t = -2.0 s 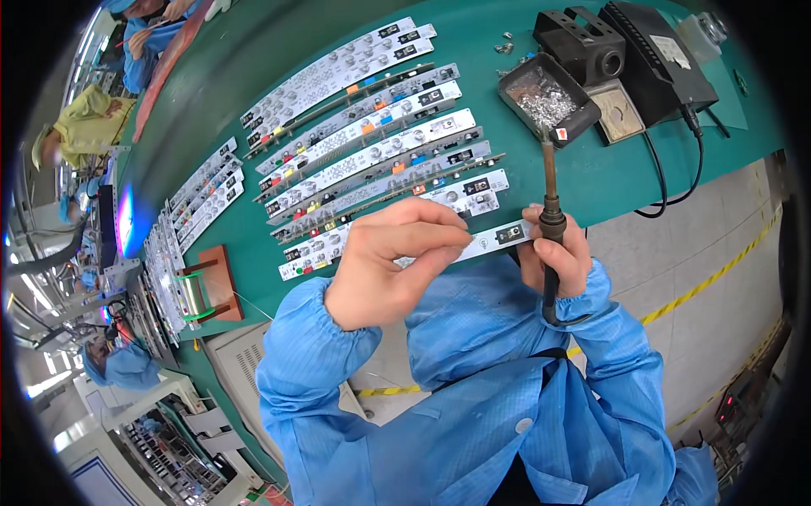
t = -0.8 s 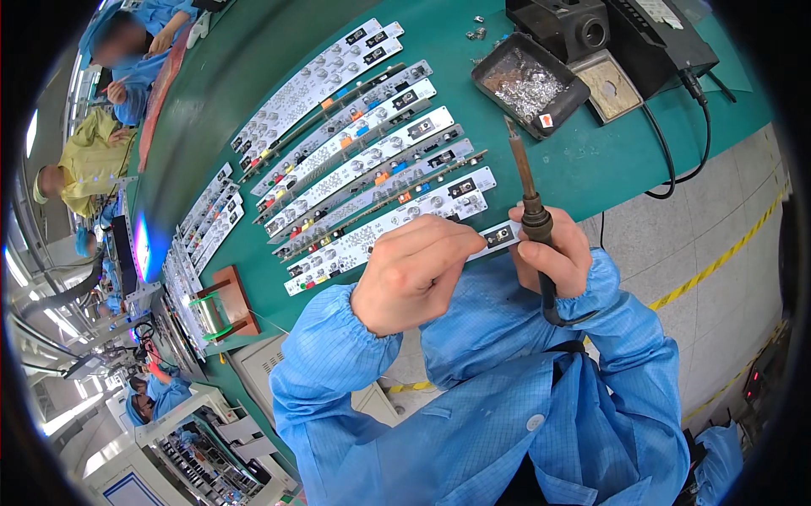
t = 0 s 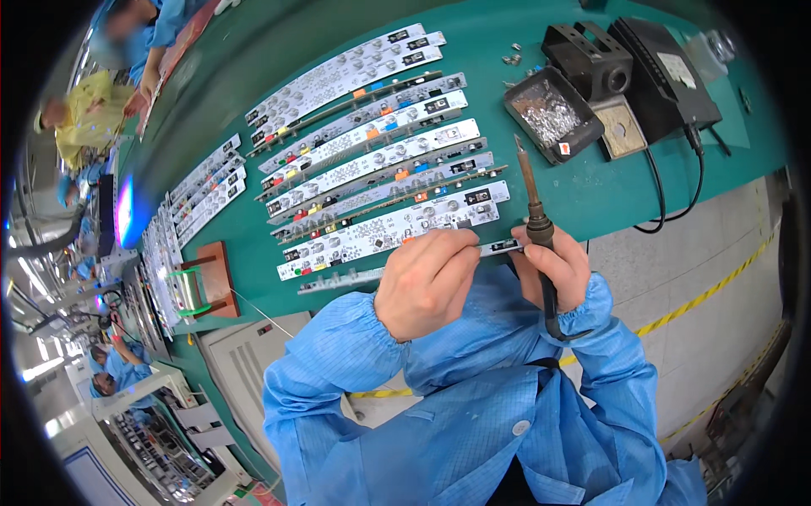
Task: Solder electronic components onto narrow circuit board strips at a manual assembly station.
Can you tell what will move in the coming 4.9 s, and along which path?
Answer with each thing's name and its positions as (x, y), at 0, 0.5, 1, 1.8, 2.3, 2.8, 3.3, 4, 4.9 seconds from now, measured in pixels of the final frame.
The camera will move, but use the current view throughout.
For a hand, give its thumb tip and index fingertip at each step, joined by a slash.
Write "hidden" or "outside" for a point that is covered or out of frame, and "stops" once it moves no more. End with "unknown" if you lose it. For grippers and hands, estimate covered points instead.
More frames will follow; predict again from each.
soldering iron: (540, 229) (534, 184) (540, 170) (533, 172) (547, 171) (564, 217) (523, 255) (623, 210) (562, 225)
white circuit board strip: (405, 269) (406, 255) (411, 250) (416, 252) (400, 258) stops
thin solder wire: (269, 319) (269, 319) (269, 319) (269, 319) (269, 319) (269, 319) (286, 341) (323, 314) (332, 309)
left hand: (468, 263)/(477, 252) (475, 239)/(472, 230) (369, 266)/(361, 253) (317, 277)/(301, 273) (397, 362)/(393, 355) (431, 386)/(431, 378) (431, 399)/(432, 397) (478, 328)/(469, 333) (477, 279)/(468, 289)
right hand: (515, 255)/(524, 244) (521, 226)/(524, 192) (521, 216)/(527, 171) (518, 215)/(519, 173) (522, 217)/(537, 173) (536, 272)/(563, 225) (509, 338)/(527, 271) (598, 264)/(626, 227) (580, 230)/(572, 217)

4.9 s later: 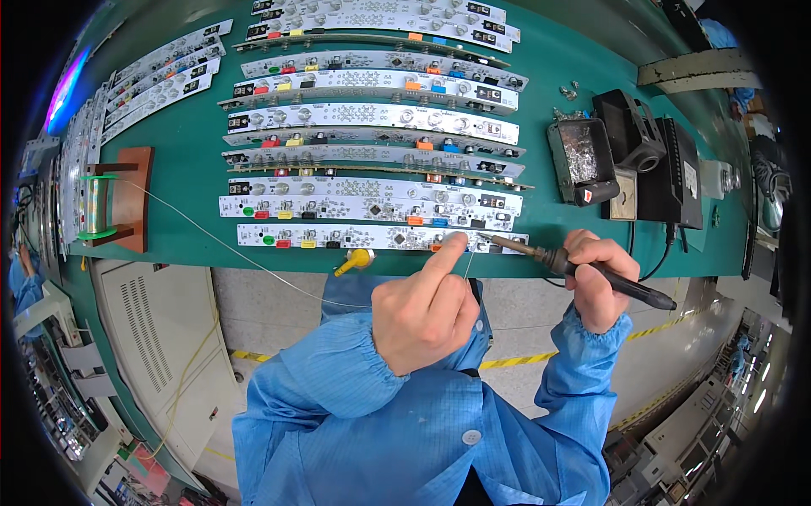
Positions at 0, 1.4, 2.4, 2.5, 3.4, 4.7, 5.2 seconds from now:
soldering iron: (564, 262) (564, 252) (581, 277) (570, 276) (562, 270) (467, 264) (417, 243)
thin solder wire: (279, 277) (278, 272) (276, 263) (277, 264) (278, 264) (264, 261) (237, 260)
left hand: (455, 284)/(449, 293) (461, 277)/(457, 284) (465, 278)/(456, 289) (464, 278)/(456, 287) (463, 274)/(458, 280) (439, 356)/(432, 347) (361, 332)/(336, 348)
right hand: (582, 273)/(573, 258) (585, 255)/(573, 245) (605, 309)/(596, 279) (596, 306)/(586, 281) (580, 293)/(573, 271) (488, 300)/(478, 270) (447, 268)/(426, 243)

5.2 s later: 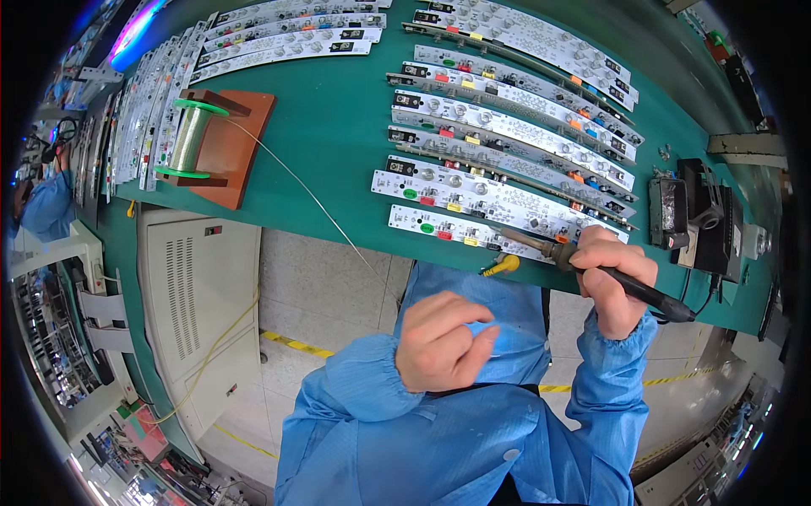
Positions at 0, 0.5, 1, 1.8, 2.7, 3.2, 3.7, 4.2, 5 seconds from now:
soldering iron: (570, 258) (662, 267) (660, 302) (666, 281) (664, 270) (665, 262) (643, 238) (655, 260) (678, 263)
white circuit board strip: (509, 242) (513, 245) (525, 274) (525, 268) (532, 255) outside outside stops
white circuit board strip: (504, 211) (504, 211) (504, 211) (504, 211) (504, 211) (504, 211) (504, 211) (514, 243) (505, 246)
thin solder wire: (348, 240) (423, 299) stops
left hand: (489, 331)/(462, 345) (380, 228)/(378, 209) (337, 235)/(345, 221) (378, 273)/(381, 247) (388, 255)/(407, 230) outside (356, 157)/(340, 166) (407, 178)/(393, 188) (652, 151)/(652, 146)
right hand: (590, 282)/(579, 259) (633, 290)/(662, 273) (620, 301)/(664, 310) (625, 297)/(663, 291) (628, 290)/(659, 284) (636, 283)/(667, 269) (612, 263)/(644, 243) (622, 279)/(655, 263) (644, 276)/(680, 269)

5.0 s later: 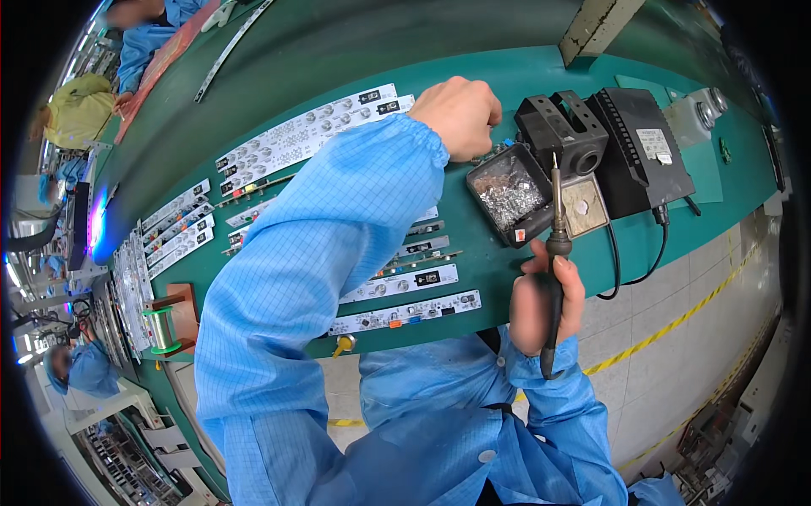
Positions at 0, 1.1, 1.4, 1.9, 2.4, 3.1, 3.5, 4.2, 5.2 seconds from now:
soldering iron: (559, 244) (560, 240) (559, 234) (481, 345) (479, 364) (560, 292) (485, 279) (479, 309) (479, 309)
white circuit board strip: (395, 316) (395, 316) (395, 316) (395, 316) (395, 316) (395, 316) (368, 313) (391, 323) (400, 324)
small metal spring: hidden (446, 170) (360, 292) (414, 393) (451, 365) (411, 359) (408, 341) (434, 319) (432, 319)
small metal spring: hidden hidden hidden hidden (465, 364) (537, 274) stops
left hand: (482, 132)/(486, 123) (428, 182)/(435, 167) (345, 303)/(350, 288) (396, 397)/(406, 391) (446, 369)/(461, 366) (411, 371)/(417, 355) (397, 352)/(404, 335) (414, 318)/(432, 318) (418, 321)/(443, 308)
right hand: (518, 283)/(556, 256) (530, 276)/(562, 248) (529, 267)/(561, 237) (453, 397)/(484, 364) (455, 375)/(464, 380) (512, 310)/(540, 302) (470, 310)/(469, 294) (468, 337)/(466, 315) (468, 329)/(466, 326)

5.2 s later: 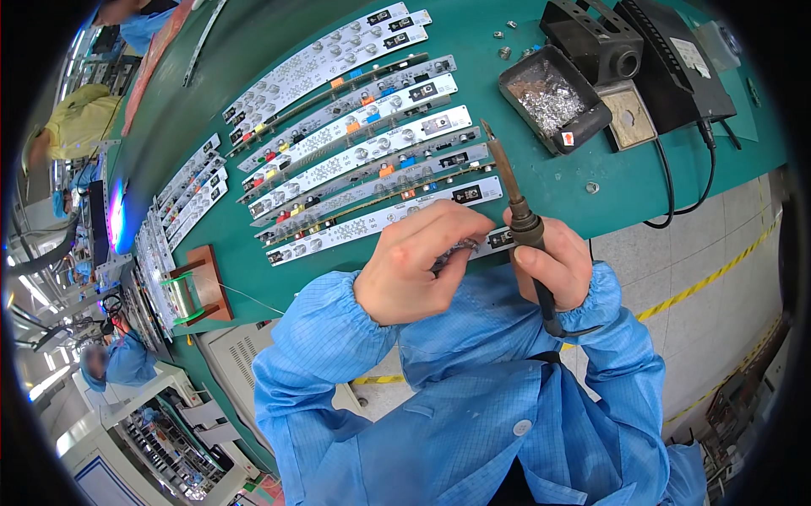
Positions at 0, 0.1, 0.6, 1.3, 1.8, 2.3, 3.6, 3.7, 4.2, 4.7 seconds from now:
soldering iron: (527, 229) (526, 229) (529, 228) (532, 223) (544, 181) (538, 156) (475, 320) (472, 317) (462, 306) (461, 305)
white circuit board strip: (437, 259) (437, 260) (437, 259) (402, 267) (396, 261) (404, 245) stops
thin solder wire: (258, 301) (258, 301) (258, 301) (258, 301) (258, 301) (303, 322) (283, 326) stops
left hand: (458, 249)/(485, 230) (459, 249)/(486, 230) (464, 253)/(479, 250) (464, 258)/(475, 250) (469, 249)/(475, 235) (450, 357)/(454, 344) (414, 287)/(404, 296) (415, 285)/(405, 293) (416, 279)/(406, 288) (419, 274)/(410, 281)
right hand: (516, 257)/(514, 247) (515, 256)/(514, 247) (514, 255)/(517, 247) (520, 244)/(524, 241) (520, 239)/(530, 195) (522, 210)/(525, 171) (484, 342)/(473, 334) (481, 338)/(469, 333) (476, 323)/(456, 317) (475, 323)/(457, 315)

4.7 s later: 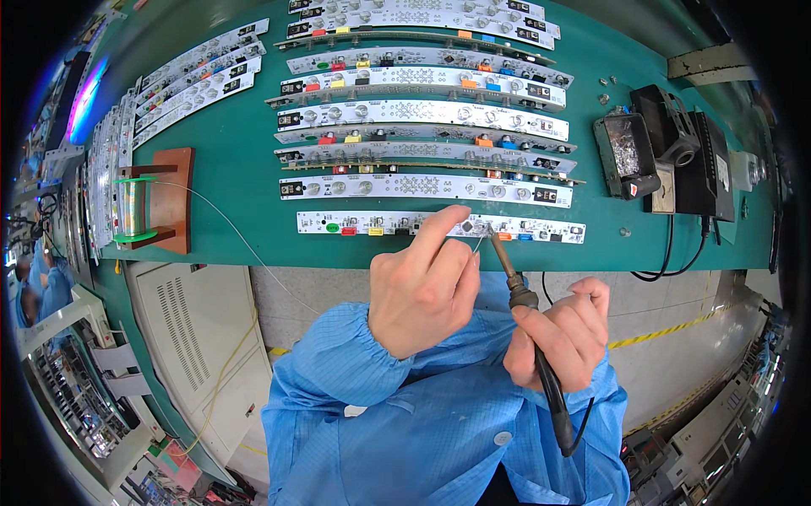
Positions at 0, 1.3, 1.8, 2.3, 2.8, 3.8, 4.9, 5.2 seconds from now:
soldering iron: (523, 300) (616, 246) (610, 236) (610, 235) (608, 234) (637, 250) (639, 256) (632, 255)
white circuit board strip: (440, 224) (440, 224) (440, 224) (440, 224) (440, 224) (440, 224) (461, 244) (456, 249)
thin solder wire: (275, 277) (336, 260) (332, 257) (333, 257) (330, 256) (305, 268) (339, 291) (339, 291)
left hand: (467, 258)/(460, 263) (515, 266)/(513, 265) (511, 262)/(509, 261) (513, 258)/(511, 259) (514, 258)/(512, 258) (519, 283)/(524, 274) (282, 237)/(277, 213) (275, 244)/(274, 220)
right hand: (528, 321)/(523, 309) (633, 260)/(625, 244) (631, 244)/(619, 229) (632, 241)/(619, 225) (631, 243)/(617, 227) (628, 288)/(638, 256) (593, 273)/(637, 272) (587, 284)/(633, 271)

